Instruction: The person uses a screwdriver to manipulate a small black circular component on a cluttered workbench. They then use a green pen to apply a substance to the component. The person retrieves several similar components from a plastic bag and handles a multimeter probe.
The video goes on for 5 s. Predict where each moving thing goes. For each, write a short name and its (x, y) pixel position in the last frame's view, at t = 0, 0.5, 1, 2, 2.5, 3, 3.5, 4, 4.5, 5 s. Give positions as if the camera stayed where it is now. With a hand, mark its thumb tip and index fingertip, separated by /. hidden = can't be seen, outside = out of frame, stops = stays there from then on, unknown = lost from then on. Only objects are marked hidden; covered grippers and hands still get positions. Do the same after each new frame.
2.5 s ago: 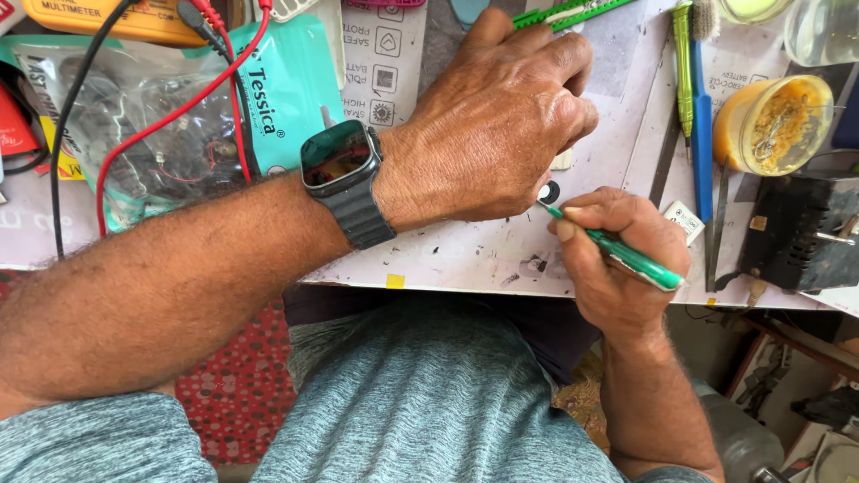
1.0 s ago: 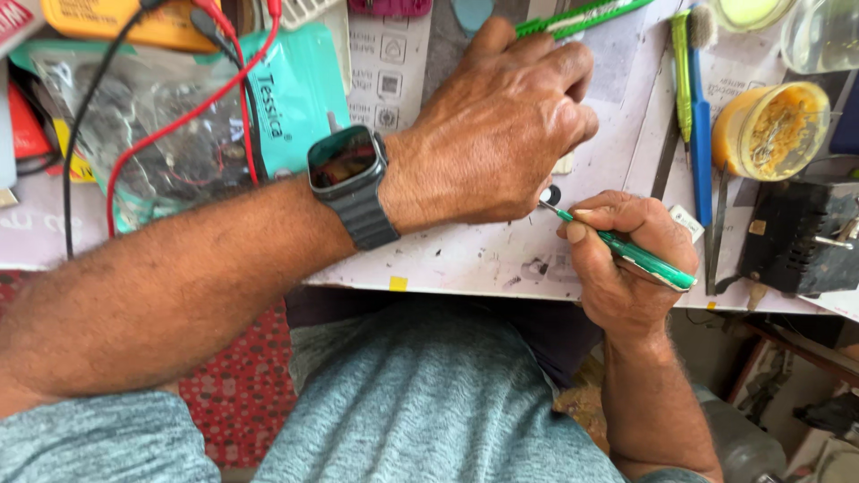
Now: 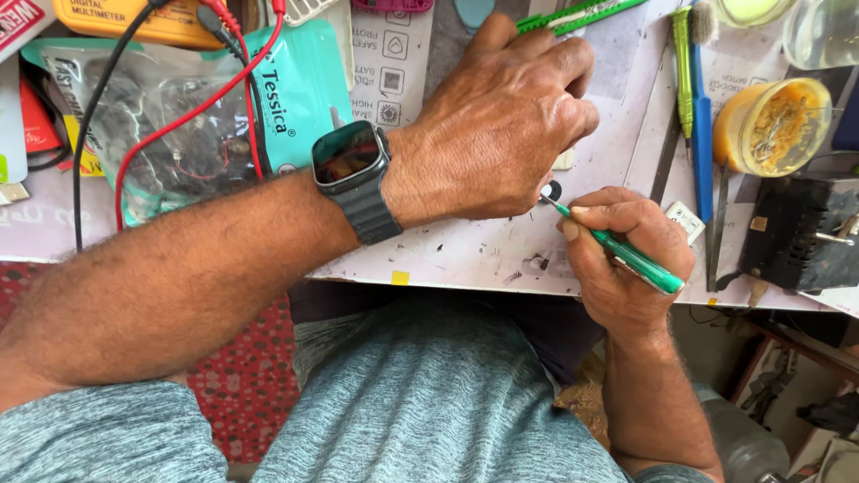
green screwdriver: (612, 244) (616, 240) (613, 243) (616, 241) (611, 244) (617, 240) (618, 244) (648, 266) (619, 225) (619, 221)
left hand: (546, 144)/(557, 139) (547, 150)/(560, 143) (547, 152)/(560, 142) (544, 158)/(562, 141) (541, 150)/(560, 142) (547, 155)/(564, 143) (549, 154)/(561, 153) (549, 158)/(564, 149) (538, 176)/(563, 137) (531, 169)/(556, 140)
right hand: (569, 219)/(585, 219) (573, 215)/(589, 215) (569, 218)/(585, 215) (571, 218)/(587, 215) (567, 223)/(583, 221) (577, 221)/(588, 218) (575, 221)/(589, 220) (620, 224)/(640, 221) (542, 215)/(581, 194) (540, 212)/(580, 192)

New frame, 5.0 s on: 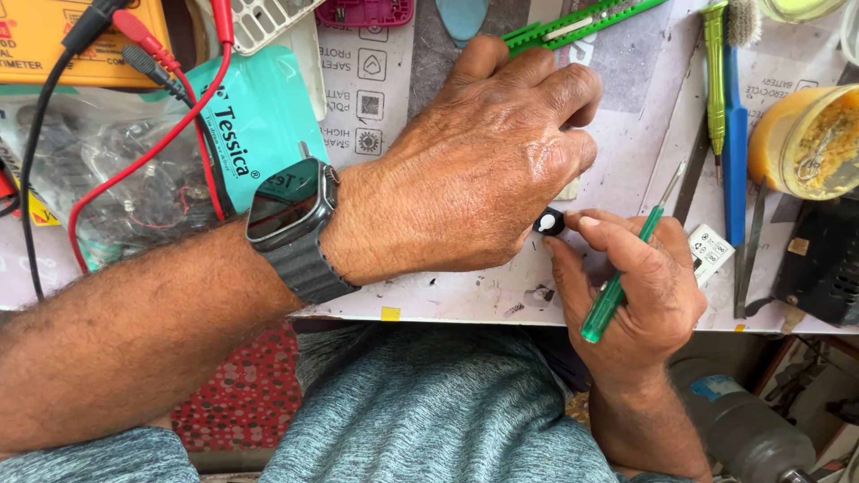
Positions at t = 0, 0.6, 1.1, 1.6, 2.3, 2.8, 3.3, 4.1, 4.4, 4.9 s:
green screwdriver: (634, 255) (673, 267) (638, 315) (619, 303) (624, 301) (633, 298) (636, 309) (624, 311) (624, 315) (598, 315)
left hand: (537, 193)/(566, 162) (527, 200)/(549, 185) (564, 190)/(547, 211) (549, 207)/(552, 213) (572, 204)/(558, 203) (555, 209)/(573, 217) (545, 225)/(552, 233) (547, 221)/(563, 231) (541, 219)/(555, 224) (547, 221)/(556, 234)
right hand: (545, 236)/(591, 222) (605, 252)/(648, 227) (602, 276)/(618, 272) (580, 262)/(603, 262) (582, 258)/(603, 258) (593, 261)/(613, 262) (592, 269)/(614, 272) (587, 283)/(602, 276) (590, 286)/(605, 282) (561, 289)/(578, 277)

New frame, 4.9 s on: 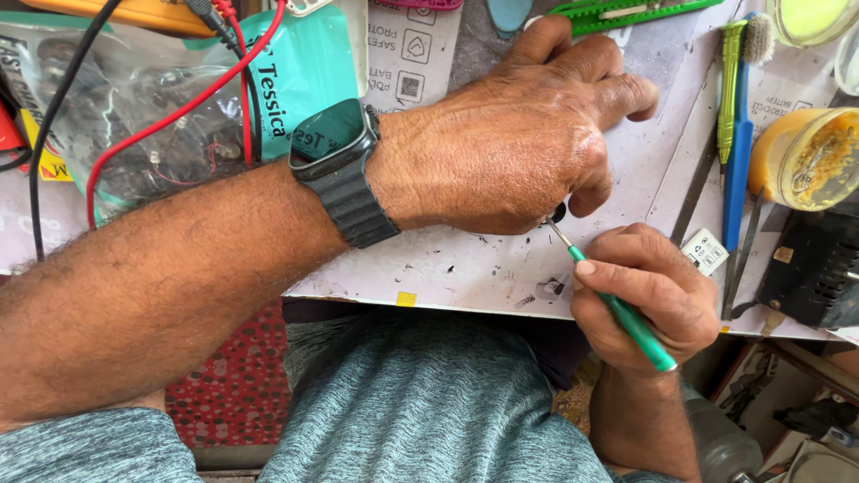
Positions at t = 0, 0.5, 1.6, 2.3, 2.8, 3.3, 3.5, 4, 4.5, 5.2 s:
green screwdriver: (611, 295) (613, 296) (626, 279) (625, 278) (621, 279) (628, 276) (628, 277) (632, 267) (630, 267) (628, 275)
left hand: (565, 204)/(573, 217) (559, 206)/(567, 207) (559, 206)/(570, 205) (552, 204)/(566, 208) (552, 202)/(570, 208) (562, 206)/(572, 214) (561, 203)/(570, 208) (546, 200)/(562, 208) (551, 201)/(569, 207) (550, 208)/(567, 210)
right hand: (573, 272)/(594, 258) (569, 257)/(589, 252) (579, 248)/(597, 247) (576, 251)/(595, 247) (576, 252)/(595, 248) (579, 249)/(597, 243) stops

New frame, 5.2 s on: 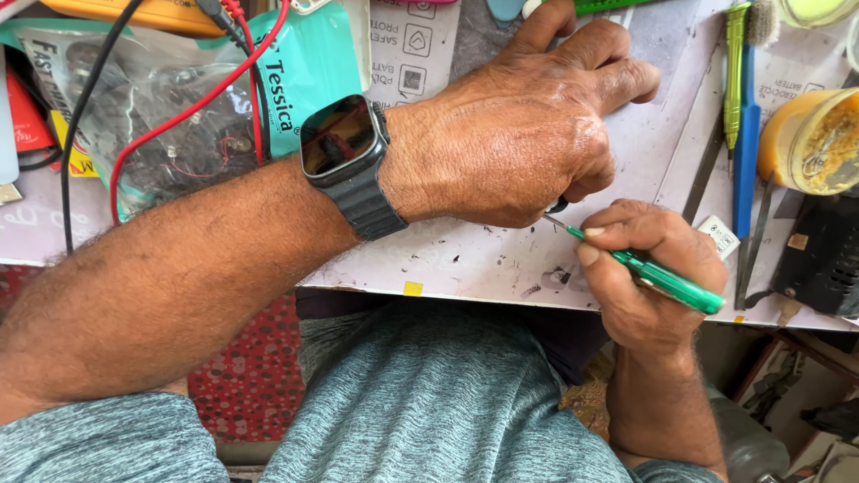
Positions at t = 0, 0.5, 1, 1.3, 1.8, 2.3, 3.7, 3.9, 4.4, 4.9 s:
green screwdriver: (632, 264) (631, 261) (631, 264) (631, 268) (637, 267) (628, 263) (717, 242) (692, 206) (681, 321) (681, 321)
black round component with white center: (557, 205) (556, 207) (555, 208) (557, 208) (557, 206) (554, 205) (586, 189) stops
round metal-faced speaker component: hidden hidden hidden hidden hidden hidden (410, 194) (410, 194) (389, 187) (370, 181)
left hand: (552, 198)/(569, 200) (559, 197)/(578, 199) (554, 198)/(572, 203) (556, 198)/(571, 201) (550, 197)/(568, 202) (556, 190)/(570, 197) (734, 23)/outside (728, 23)/outside (745, 87)/(790, 45) unknown
right hand: (586, 239)/(602, 233) (585, 239)/(604, 234) (582, 238)/(601, 234) (585, 243)/(600, 240) (584, 244)/(601, 242) (579, 239)/(592, 235) (657, 175)/(688, 183) (666, 169)/(661, 125) (534, 244)/(568, 239) (412, 130)/(428, 91)

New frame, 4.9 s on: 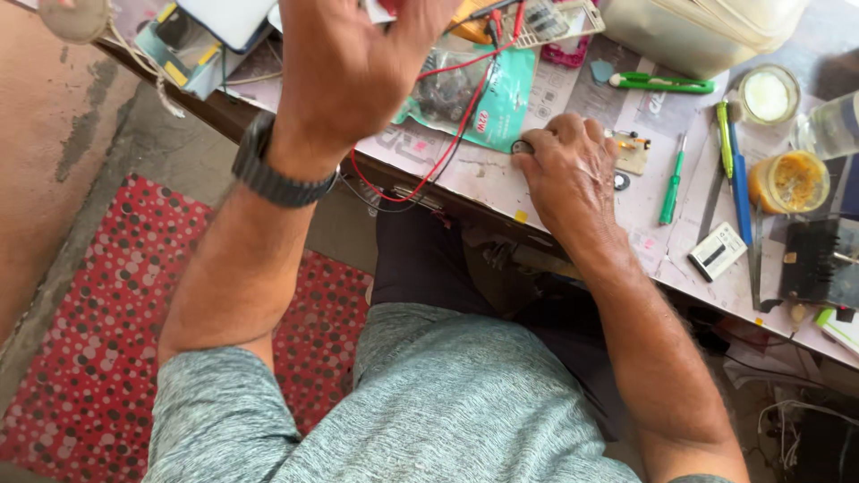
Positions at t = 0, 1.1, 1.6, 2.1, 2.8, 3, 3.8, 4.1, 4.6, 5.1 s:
round metal-faced speaker component: (521, 148) (713, 230) stops
teal plastic bag of components: (463, 97) (510, 108) (527, 75) (678, 118) (554, 92) (554, 95) (574, 180) (560, 175) (556, 193) (534, 25)
red and black multimeter leads: (450, 70) (463, 48) (444, 34) (421, 60) stops
phone circuit board: (625, 152) (625, 152) hidden hidden (635, 136) (677, 132) stops
right hand: (519, 159)/(534, 138) (525, 89)/(556, 65) (580, 63)/(576, 57) unknown

